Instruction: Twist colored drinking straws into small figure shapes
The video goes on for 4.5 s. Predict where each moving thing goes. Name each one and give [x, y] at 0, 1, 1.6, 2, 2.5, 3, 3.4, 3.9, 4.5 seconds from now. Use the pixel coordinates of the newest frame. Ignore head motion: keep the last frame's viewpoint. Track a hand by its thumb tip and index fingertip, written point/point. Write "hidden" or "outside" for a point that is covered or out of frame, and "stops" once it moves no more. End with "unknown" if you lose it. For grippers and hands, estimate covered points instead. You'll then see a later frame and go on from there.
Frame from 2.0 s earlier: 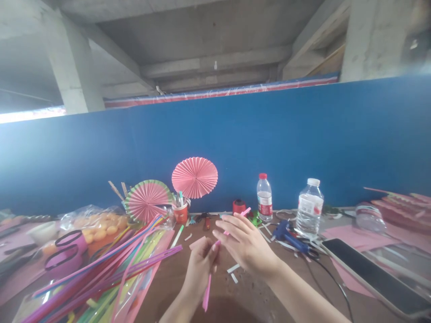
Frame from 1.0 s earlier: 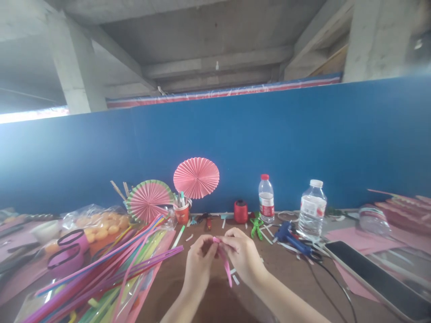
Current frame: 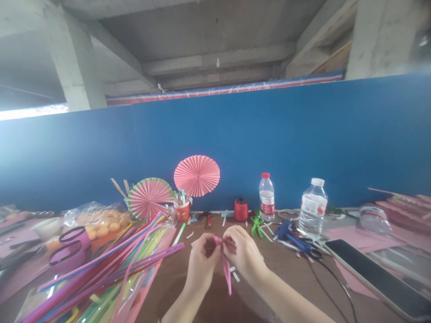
knotted pink straw figure: [224, 257] [221, 259] [220, 259] [221, 258] [218, 259] [221, 258] [220, 253] [219, 249] [218, 242]
right hand: [228, 244]/[225, 246] [224, 248]/[224, 252] [221, 244]/[216, 242] [220, 242]/[219, 246] [223, 244]/[218, 247] [224, 242]/[220, 243] [226, 245]/[219, 243] [219, 243]/[218, 245] [226, 244]/[218, 238]

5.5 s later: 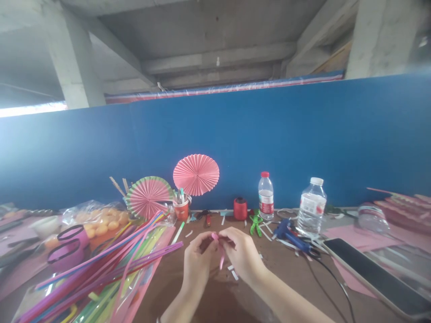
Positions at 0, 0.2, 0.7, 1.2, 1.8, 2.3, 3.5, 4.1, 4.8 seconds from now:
knotted pink straw figure: [218, 244] [220, 246] [219, 253] [220, 250] [221, 253] [220, 265] [222, 264] [222, 270] [216, 273]

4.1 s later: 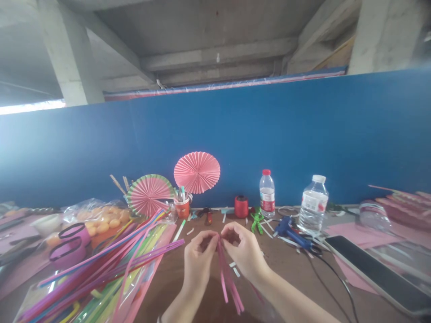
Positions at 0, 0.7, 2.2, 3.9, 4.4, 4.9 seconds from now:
knotted pink straw figure: [224, 266] [218, 269] [220, 243] hidden hidden [187, 260]
pink drinking straw: [133, 255] [133, 255] [133, 255] [150, 235] [145, 247] [223, 235]
left hand: [217, 237]/[218, 235] [218, 239]/[215, 235] [222, 241]/[222, 248] [169, 225]/[166, 234] [156, 234]/[153, 247] [215, 244]/[222, 248]
right hand: [224, 239]/[223, 239] [223, 236]/[220, 236] [224, 236]/[223, 241] [216, 256]/[211, 258] [213, 263]/[207, 266] [224, 233]/[226, 244]

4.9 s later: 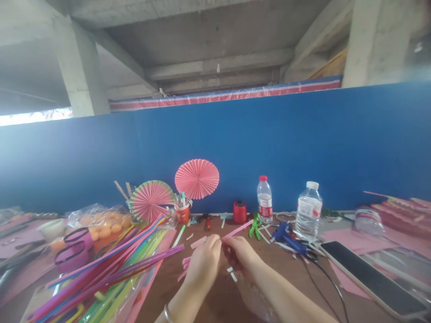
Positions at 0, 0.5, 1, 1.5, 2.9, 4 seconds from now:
knotted pink straw figure: [187, 265] [193, 250] [189, 252] hidden [211, 247] [209, 263]
pink drinking straw: [221, 240] [231, 244] [226, 242] [207, 271] [219, 256] [238, 250]
left hand: [213, 248]/[220, 253] [221, 249]/[226, 248] [218, 247]/[224, 253] [216, 256]/[219, 261] [219, 238]/[220, 242] [213, 240]/[214, 243]
right hand: [222, 239]/[224, 249] [227, 247]/[230, 254] [224, 247]/[228, 255] [225, 263]/[230, 264] [235, 226]/[232, 231] [225, 235]/[222, 244]

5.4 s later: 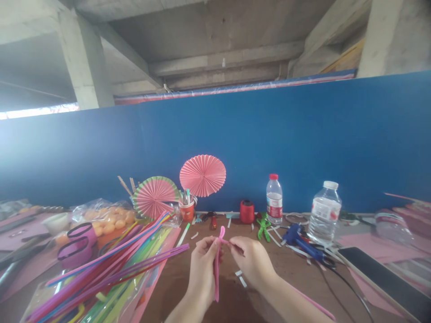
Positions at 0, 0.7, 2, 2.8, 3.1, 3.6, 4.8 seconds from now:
knotted pink straw figure: [217, 265] [218, 270] [207, 287] [214, 284] [216, 286] [226, 281] [224, 276]
pink drinking straw: [266, 271] [268, 271] [276, 264] [255, 257] [235, 255] [230, 248] [234, 248]
left hand: [219, 240]/[221, 243] [218, 240]/[219, 244] [230, 263]/[228, 267] [227, 257]/[224, 257] [228, 258]/[228, 261] [229, 254]/[228, 257] [229, 249]/[229, 256]

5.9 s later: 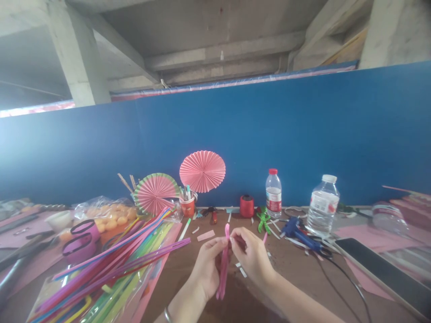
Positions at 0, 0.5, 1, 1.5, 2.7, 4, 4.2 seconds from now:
knotted pink straw figure: [224, 266] [222, 265] [222, 265] [229, 248] [217, 265] [221, 259] [222, 261]
pink drinking straw: [234, 240] [233, 242] [233, 241] [240, 245] [268, 251] [267, 245] [267, 241]
left hand: [228, 241]/[230, 240] [228, 241]/[231, 243] [226, 239]/[227, 242] [228, 249]/[233, 252] [227, 241]/[225, 251] unknown
right hand: [235, 239]/[233, 243] [231, 243]/[230, 248] [233, 244]/[230, 248] [237, 245]/[238, 251] [230, 248]/[228, 253] [231, 235]/[228, 236] [231, 231]/[229, 236]

